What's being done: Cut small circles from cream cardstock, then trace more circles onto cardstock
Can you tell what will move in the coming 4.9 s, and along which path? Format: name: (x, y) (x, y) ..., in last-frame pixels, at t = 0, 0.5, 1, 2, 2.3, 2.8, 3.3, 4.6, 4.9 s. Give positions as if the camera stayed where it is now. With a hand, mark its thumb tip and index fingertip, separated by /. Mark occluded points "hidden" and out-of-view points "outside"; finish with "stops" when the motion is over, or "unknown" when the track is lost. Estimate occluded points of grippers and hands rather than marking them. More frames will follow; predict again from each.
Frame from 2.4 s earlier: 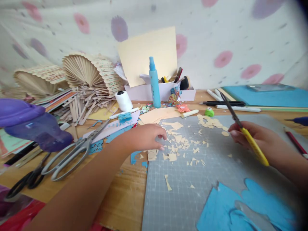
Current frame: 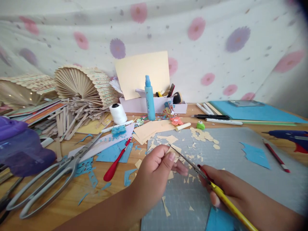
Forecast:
yellow-handled scissors: (210, 183) (208, 182) (207, 181) (212, 185) (211, 184) (212, 185) (213, 186) (217, 185) (216, 183)
small cream cardstock piece: (173, 152) (173, 153) (173, 154) (170, 155) (172, 159) (172, 158) (173, 159) (171, 153) (170, 152)
left hand: (177, 151)/(178, 163) (184, 150)/(183, 161) (181, 152)/(178, 164) (178, 159)/(175, 165) (180, 161)/(177, 168) (179, 161)/(178, 167) (180, 163)/(176, 170) (177, 158)/(169, 167) (174, 154)/(169, 165)
right hand: (207, 193)/(202, 196) (201, 196)/(194, 193) (199, 193)/(204, 197) (209, 203)/(200, 200) (206, 199)/(196, 195) (206, 199)/(192, 191) (210, 199)/(202, 202) (212, 196)/(210, 196) (210, 190)/(211, 192)

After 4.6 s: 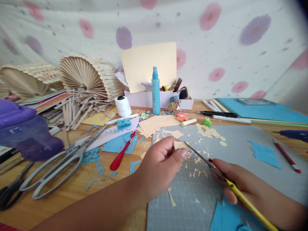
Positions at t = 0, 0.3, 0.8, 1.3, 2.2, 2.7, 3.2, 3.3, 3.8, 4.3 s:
yellow-handled scissors: (226, 180) (224, 178) (220, 179) (223, 172) (222, 184) (220, 180) (223, 181) stops
small cream cardstock piece: (180, 146) (178, 145) (181, 149) (179, 148) (182, 153) (180, 152) (176, 143) (177, 145) (181, 151) (182, 152)
left hand: (186, 151)/(178, 160) (183, 147)/(177, 157) (184, 153)/(181, 163) (183, 151)/(177, 163) (194, 163)/(181, 163) (190, 160)/(175, 158) (185, 149)/(179, 148) (186, 151)/(179, 153) (188, 158)/(181, 162) (189, 161)/(181, 163)
right hand: (219, 191)/(218, 191) (218, 185)/(218, 187) (213, 187)/(215, 191) (214, 181)/(210, 182) (214, 196)/(210, 197) (220, 195)/(217, 203) (220, 194)/(212, 191) (219, 194)/(210, 190) (220, 200)/(211, 198) (212, 192)/(219, 199)

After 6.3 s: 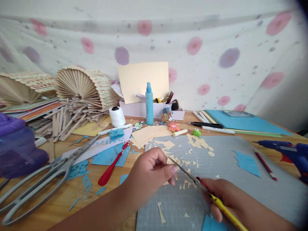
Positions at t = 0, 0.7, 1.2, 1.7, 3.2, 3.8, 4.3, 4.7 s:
yellow-handled scissors: (211, 196) (212, 196) hidden hidden (210, 191) (217, 184) (230, 156) (269, 137)
small cream cardstock piece: (172, 163) (172, 163) (172, 164) (170, 156) (173, 165) (170, 158) (169, 152) hidden
left hand: (181, 168)/(164, 169) (178, 168)/(170, 173) (176, 169)/(165, 174) (171, 156)/(168, 159) (175, 164)/(171, 169) (172, 160)/(167, 157) (169, 151)/(169, 158) (202, 146)/(198, 144)
right hand: (212, 210)/(210, 215) (216, 212)/(206, 208) unknown

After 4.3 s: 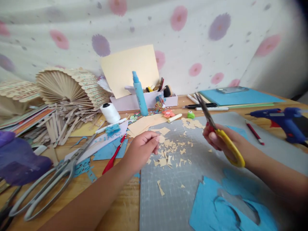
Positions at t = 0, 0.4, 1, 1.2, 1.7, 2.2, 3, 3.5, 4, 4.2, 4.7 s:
yellow-handled scissors: (218, 132) (253, 107) (256, 105) (238, 112) (208, 137) (212, 126) (208, 131) (201, 145) (201, 156) (201, 158) (202, 159)
small cream cardstock scrap: hidden hidden hidden hidden hidden hidden hidden (156, 128) (169, 134) (170, 136) (170, 137)
left hand: (160, 138)/(161, 143) (194, 128)/(190, 126) (198, 120)/(187, 121) (182, 148)/(176, 149) (152, 158)/(149, 161) (167, 143)/(166, 141) (168, 143)/(165, 142) (162, 130)/(156, 132) (173, 134)/(172, 141) (176, 136)/(175, 143) (175, 137)/(177, 146)
right hand: (204, 134)/(206, 139) (240, 100)/(232, 113) (241, 101)/(235, 113) (223, 113)/(227, 121) (198, 140)/(206, 139) (202, 128)/(210, 130) (199, 132)/(211, 134) (198, 156)/(202, 148) (194, 164)/(198, 163) (194, 168)/(201, 168) (192, 170)/(205, 168)

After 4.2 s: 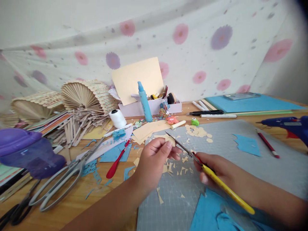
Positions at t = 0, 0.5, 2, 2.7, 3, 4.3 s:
small cream cardstock scrap: (169, 141) (170, 142) (170, 147) (166, 142) (168, 144) (163, 139)
left hand: (175, 141)/(175, 148) (174, 143)/(176, 151) (177, 151)/(169, 154) (173, 144)/(169, 153) (175, 146)/(170, 155) (170, 143)/(164, 147)

